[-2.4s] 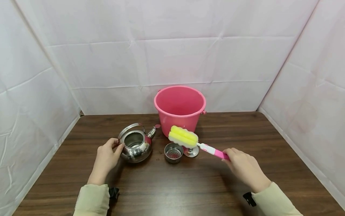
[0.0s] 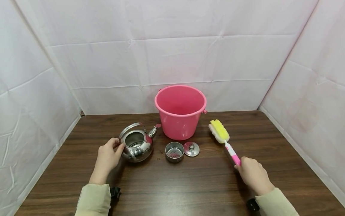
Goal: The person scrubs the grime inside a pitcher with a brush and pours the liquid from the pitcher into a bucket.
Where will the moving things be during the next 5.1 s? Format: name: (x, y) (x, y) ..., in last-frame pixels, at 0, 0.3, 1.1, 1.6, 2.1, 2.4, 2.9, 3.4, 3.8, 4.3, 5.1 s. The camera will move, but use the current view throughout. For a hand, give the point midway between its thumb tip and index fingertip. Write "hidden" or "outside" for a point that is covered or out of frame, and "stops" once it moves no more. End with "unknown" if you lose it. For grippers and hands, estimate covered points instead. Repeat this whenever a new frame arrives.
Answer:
yellow sponge brush with pink handle: (229, 149) (226, 151) (221, 153) stops
right hand: (238, 166) (232, 166) (227, 167) (227, 167) (223, 163) (219, 161) (211, 157) (202, 155) (195, 154) (187, 152) (175, 147)

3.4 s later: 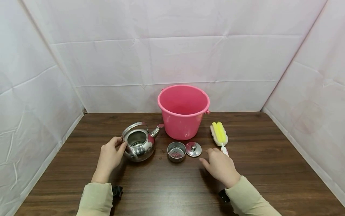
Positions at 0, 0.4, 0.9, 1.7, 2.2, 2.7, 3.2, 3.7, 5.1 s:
right hand: (204, 156) (197, 155) (189, 153) (177, 147) (171, 143) (167, 140) (161, 138) (157, 137) (150, 131)

